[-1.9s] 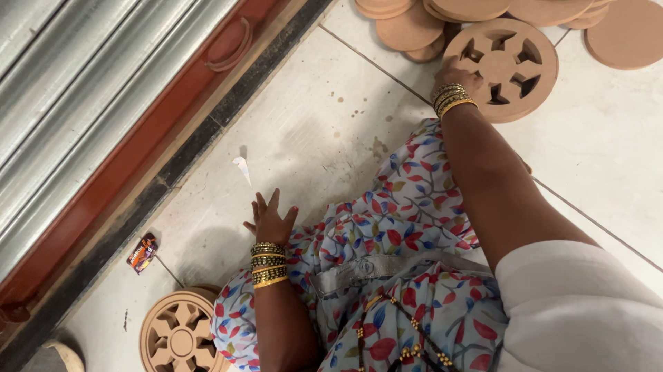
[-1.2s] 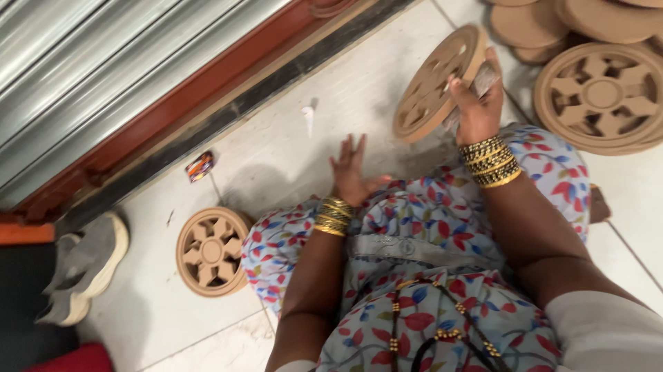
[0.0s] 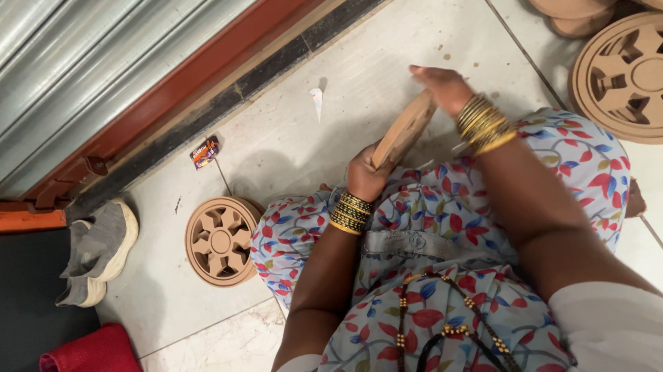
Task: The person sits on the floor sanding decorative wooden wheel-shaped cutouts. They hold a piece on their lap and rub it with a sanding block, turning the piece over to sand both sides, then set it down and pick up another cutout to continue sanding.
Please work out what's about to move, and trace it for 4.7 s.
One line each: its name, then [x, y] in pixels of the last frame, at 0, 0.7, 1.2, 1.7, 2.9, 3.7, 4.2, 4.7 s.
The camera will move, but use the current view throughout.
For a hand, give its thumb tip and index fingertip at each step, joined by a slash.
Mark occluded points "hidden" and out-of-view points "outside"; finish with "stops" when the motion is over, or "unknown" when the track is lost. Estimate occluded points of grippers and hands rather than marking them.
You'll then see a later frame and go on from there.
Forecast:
wooden wheel-shaped cutout: [404, 130] [409, 130] [400, 134] [411, 121] [406, 134] [415, 136] [419, 126] [401, 136]
small piece of sandpaper: [417, 72] [420, 78] [397, 86] hidden [428, 88] [435, 89] [425, 85] [415, 81]
right hand: [420, 73]/[411, 75] [420, 66]/[407, 74] [399, 103]/[396, 92] [361, 139]/[356, 124] [433, 71]/[422, 79] [437, 82]/[429, 85] [371, 140]/[369, 132] [411, 85]/[406, 79]

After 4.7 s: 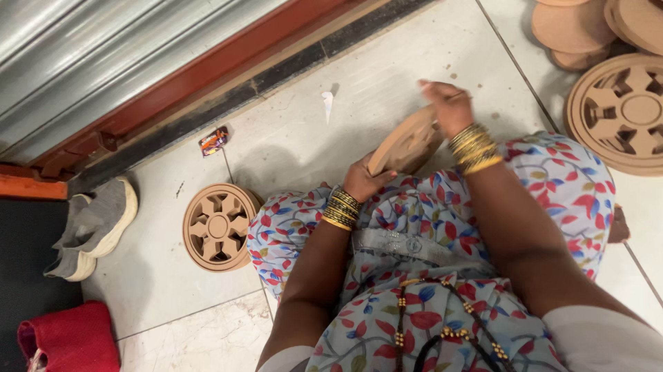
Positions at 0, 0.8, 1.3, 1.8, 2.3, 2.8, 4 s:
wooden wheel-shaped cutout: [407, 141] [391, 133] [395, 132] [393, 136] stops
small piece of sandpaper: [426, 87] hidden hidden hidden hidden hidden [419, 110]
left hand: [393, 172]/[387, 151] [371, 143]/[374, 143] [361, 136]/[366, 135] [354, 136]/[363, 134] [351, 138]/[360, 136] [349, 138]/[359, 137] [357, 138]/[364, 138]
right hand: [422, 90]/[418, 85] [389, 119]/[401, 96] [375, 138]/[386, 114] [381, 149]/[381, 132] [383, 146]/[389, 129] [382, 135]/[389, 111] [402, 115]/[412, 106]

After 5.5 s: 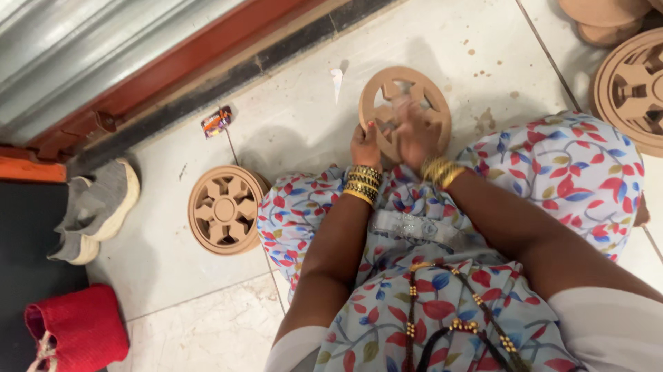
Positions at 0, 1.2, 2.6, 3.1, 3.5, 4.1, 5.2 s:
wooden wheel-shaped cutout: [405, 115] [404, 112] [422, 78] [435, 79] [393, 107] [397, 117] [409, 102]
small piece of sandpaper: hidden hidden hidden [515, 59] [465, 88] [414, 87] [435, 67]
left hand: [371, 118]/[377, 117] [373, 117]/[376, 114] [435, 171]/[432, 167] [401, 127]/[411, 132] [358, 109]/[365, 117] [376, 116]/[381, 122] [406, 125]/[388, 118]
right hand: [403, 114]/[406, 101] [389, 111]/[392, 90] [436, 109]/[440, 81] [499, 76]/[502, 65] [461, 86]/[458, 86] [408, 98]/[413, 83] [427, 71]/[451, 54]

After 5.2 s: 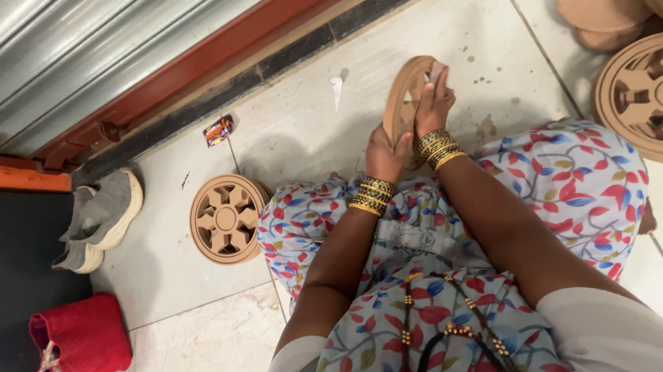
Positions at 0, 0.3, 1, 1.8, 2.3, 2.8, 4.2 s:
wooden wheel-shaped cutout: [410, 110] [414, 112] [434, 126] [432, 132] [439, 129] [422, 142] [429, 121]
small piece of sandpaper: [436, 74] [419, 53] [437, 71] [442, 80] [459, 72] [410, 95] [370, 133]
left hand: [407, 132]/[389, 126] [417, 141]/[402, 117] [416, 154]/[413, 128] [415, 159]/[417, 132] [414, 160]/[417, 132] [420, 156]/[416, 133] [409, 160]/[400, 141]
right hand: [428, 78]/[452, 61] [426, 81]/[420, 55] [442, 80]/[432, 76] [441, 93]/[457, 81] [456, 67]/[444, 66] [411, 104]/[411, 90] [380, 138]/[370, 130]

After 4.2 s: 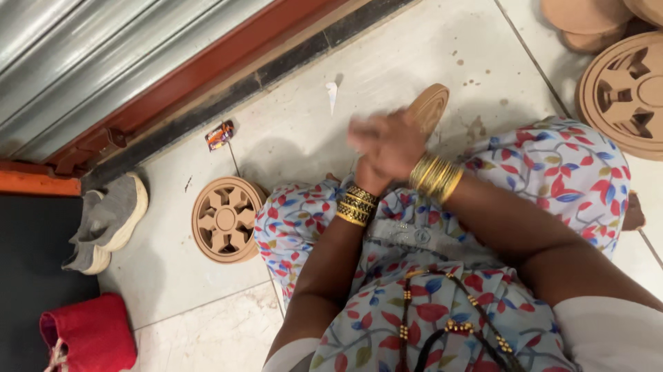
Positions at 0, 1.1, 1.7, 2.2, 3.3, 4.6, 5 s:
wooden wheel-shaped cutout: [420, 121] [415, 126] [409, 136] [406, 140] [420, 133] [418, 122] [416, 137]
small piece of sandpaper: [359, 132] [365, 124] [427, 84] [400, 81] [438, 82] [368, 122] [431, 89]
left hand: [401, 159]/[392, 141] [397, 160]/[387, 143] [396, 165]/[386, 149] [399, 166]/[387, 155] [403, 168]/[394, 155] [397, 162]/[387, 146] [400, 169]/[392, 153]
right hand: [370, 137]/[360, 130] [375, 135]/[357, 124] [432, 76]/[424, 73] [402, 82]/[398, 78] [447, 70]/[436, 71] [376, 135]/[366, 129] [441, 78]/[431, 78]

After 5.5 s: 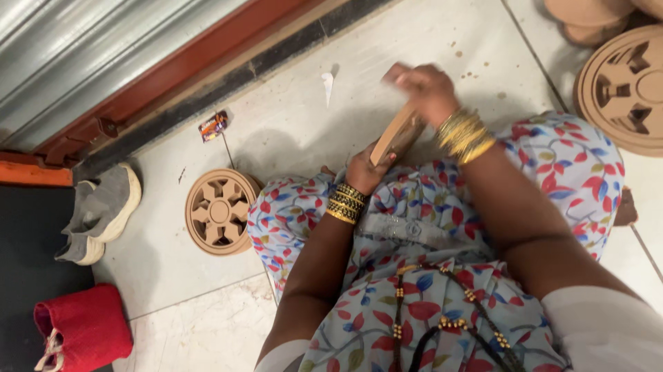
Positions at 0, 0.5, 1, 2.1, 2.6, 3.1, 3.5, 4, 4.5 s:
wooden wheel-shaped cutout: [399, 133] [417, 118] [414, 125] [219, 206] [218, 216] stops
wooden wheel-shaped cutout: [650, 87] [650, 87] [650, 87] hidden outside [629, 86] [587, 16] [403, 116] [423, 110]
small piece of sandpaper: [397, 75] [367, 107] [445, 65] [458, 57] [581, 26] [560, 30] [542, 33] [441, 72] [378, 107]
left hand: [393, 156]/[384, 140] [396, 159]/[389, 142] [397, 156]/[389, 141] [252, 212]/[249, 193] [266, 159]/[255, 140] [368, 145]/[366, 126] [388, 143]/[383, 116] [398, 145]/[391, 122] [396, 144]/[398, 129]
right hand: [395, 89]/[392, 84] [373, 118]/[369, 100] [445, 62]/[440, 58] [450, 67]/[458, 54] [556, 53]/[608, 20] [542, 85]/[567, 50] [520, 53]/[572, 17] [424, 90]/[431, 82] [387, 116]/[383, 90]

